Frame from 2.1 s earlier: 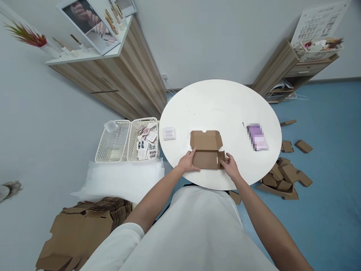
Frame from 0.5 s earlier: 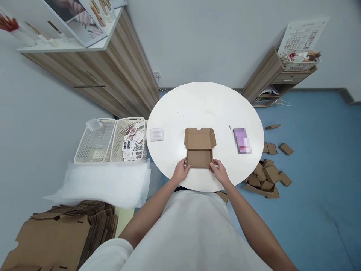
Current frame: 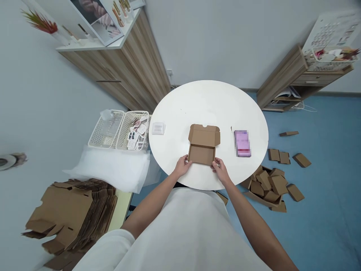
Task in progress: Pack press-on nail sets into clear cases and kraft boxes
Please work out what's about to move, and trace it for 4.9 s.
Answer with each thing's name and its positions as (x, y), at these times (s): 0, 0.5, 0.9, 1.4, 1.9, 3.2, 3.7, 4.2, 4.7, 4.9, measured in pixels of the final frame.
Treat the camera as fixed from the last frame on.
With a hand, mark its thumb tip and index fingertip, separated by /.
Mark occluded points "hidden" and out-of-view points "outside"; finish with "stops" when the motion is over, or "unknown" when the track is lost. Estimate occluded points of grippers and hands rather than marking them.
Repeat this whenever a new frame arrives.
kraft cardboard mailer box: (202, 148) (202, 145) (202, 145) (202, 145) (202, 145) (203, 147) (202, 143) (201, 151) (201, 157) (201, 156)
clear case with pale nail set: (159, 129) (159, 129) (159, 129) (161, 130) (167, 138) (200, 154) (200, 154) (200, 154) hidden hidden
left hand: (191, 161)/(188, 155) (174, 152)/(170, 147) (158, 137)/(150, 131) (157, 134)/(157, 130) (163, 142)/(164, 139) (190, 144)/(187, 140) (183, 134)/(192, 137) (178, 140)/(188, 142) (190, 157)/(186, 149) (191, 158)/(185, 151)
right hand: (214, 162)/(215, 158) (201, 154)/(203, 147) (166, 136)/(169, 132) (165, 133)/(168, 130) (173, 142)/(176, 137) (217, 147)/(220, 142) (224, 137)/(214, 135) (226, 143)/(215, 142) (214, 160)/(215, 153) (212, 161)/(215, 155)

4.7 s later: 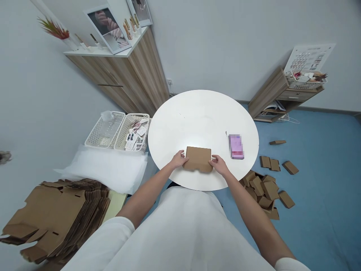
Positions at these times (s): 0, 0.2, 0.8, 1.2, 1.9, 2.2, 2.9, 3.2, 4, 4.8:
kraft cardboard mailer box: (198, 159) (198, 158) (198, 158) (199, 154) (199, 154) (199, 155) (199, 153) (198, 153) (196, 161) (194, 167)
left hand: (188, 159)/(184, 151) (189, 160)/(183, 153) (188, 170)/(188, 158) (188, 157)/(188, 150) (187, 154)/(188, 148) (190, 158)/(189, 149) (188, 156)/(189, 150) (186, 153)/(185, 149) (186, 163)/(183, 163) (184, 167)/(184, 158)
right hand: (210, 161)/(212, 156) (209, 162)/(211, 157) (207, 172)/(210, 161) (213, 154)/(211, 153) (213, 149)/(210, 154) (213, 150)/(210, 151) (212, 150)/(210, 149) (211, 153)/(211, 149) (207, 166)/(209, 164) (201, 175)/(207, 166)

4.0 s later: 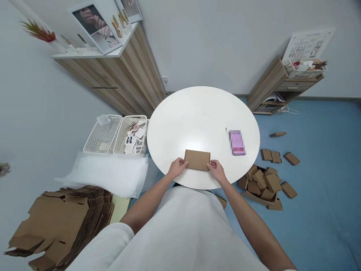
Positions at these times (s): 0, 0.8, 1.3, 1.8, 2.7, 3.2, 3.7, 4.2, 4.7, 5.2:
kraft cardboard mailer box: (197, 160) (196, 165) (239, 169) (318, 202) hidden hidden hidden hidden hidden hidden
left hand: (188, 162)/(185, 163) (185, 166)/(185, 158) (228, 171)/(225, 159) (298, 202)/(300, 185) (206, 171)/(202, 164) (152, 176)/(150, 169) (138, 162)/(137, 158) (136, 144)/(135, 142) (141, 142)/(141, 137) (140, 142)/(137, 137)
right hand: (209, 164)/(210, 162) (204, 173)/(209, 164) (247, 185)/(252, 179) (321, 219)/(330, 221) (235, 169)/(232, 162) (166, 174)/(165, 169) (149, 154)/(149, 151) (141, 142)/(141, 141) (143, 138)/(142, 137) (143, 137)/(141, 135)

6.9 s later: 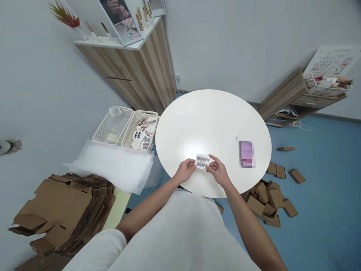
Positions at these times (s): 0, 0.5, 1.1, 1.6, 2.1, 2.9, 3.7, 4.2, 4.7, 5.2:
card of dark press-on nails: (202, 161) (201, 164) (193, 163) (184, 157) (179, 155) (165, 142) stops
left hand: (197, 166)/(196, 164) (195, 173)/(195, 155) (188, 169)/(190, 157) (180, 165)/(179, 153) (175, 164)/(173, 153) (163, 151)/(162, 141) (156, 159)/(156, 152) (119, 145)/(116, 141) (110, 137)/(107, 131) (112, 137)/(109, 129)
right hand: (207, 167)/(209, 156) (205, 170)/(208, 158) (197, 171)/(198, 158) (188, 165)/(187, 153) (183, 163)/(186, 153) (166, 151)/(173, 143) (167, 152)/(169, 148) (125, 144)/(126, 141) (111, 136)/(111, 129) (111, 135)/(115, 128)

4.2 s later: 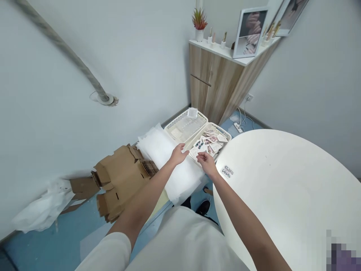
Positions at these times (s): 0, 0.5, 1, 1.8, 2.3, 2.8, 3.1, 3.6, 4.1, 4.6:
empty clear hinged case: hidden hidden (180, 134) (224, 170) (282, 243) (302, 264) (297, 267) outside outside outside
left hand: (188, 152)/(186, 145) (177, 134)/(177, 126) (178, 133)/(178, 125) (219, 165)/(219, 159) (280, 236)/(276, 224) (291, 263)/(288, 244) outside/(298, 247) outside/(307, 257) outside outside
right hand: (198, 158)/(198, 154) (182, 137)/(184, 129) (181, 134)/(185, 128) (232, 178)/(234, 168) (302, 266)/(303, 242) outside/(321, 268) outside/(312, 266) outside outside outside

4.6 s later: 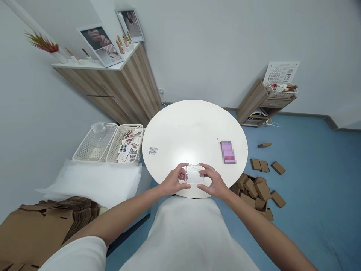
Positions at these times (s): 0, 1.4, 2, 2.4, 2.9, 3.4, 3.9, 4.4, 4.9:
empty clear hinged case: (194, 175) (198, 166) (197, 162) (196, 162) stops
left hand: (191, 187)/(190, 166) (195, 179)/(194, 161) (194, 176)/(192, 160) (193, 174)/(192, 162) (190, 173)/(191, 166) (190, 175)/(191, 166) (189, 176)/(186, 166) (169, 175)/(168, 166) (148, 161)/(150, 150)
right hand: (200, 187)/(199, 173) (205, 161)/(203, 161) (202, 165)/(199, 159) (201, 168)/(200, 160) (200, 168)/(201, 161) (200, 174)/(202, 165) (201, 175)/(203, 165) (195, 176)/(198, 166) (163, 160)/(165, 153)

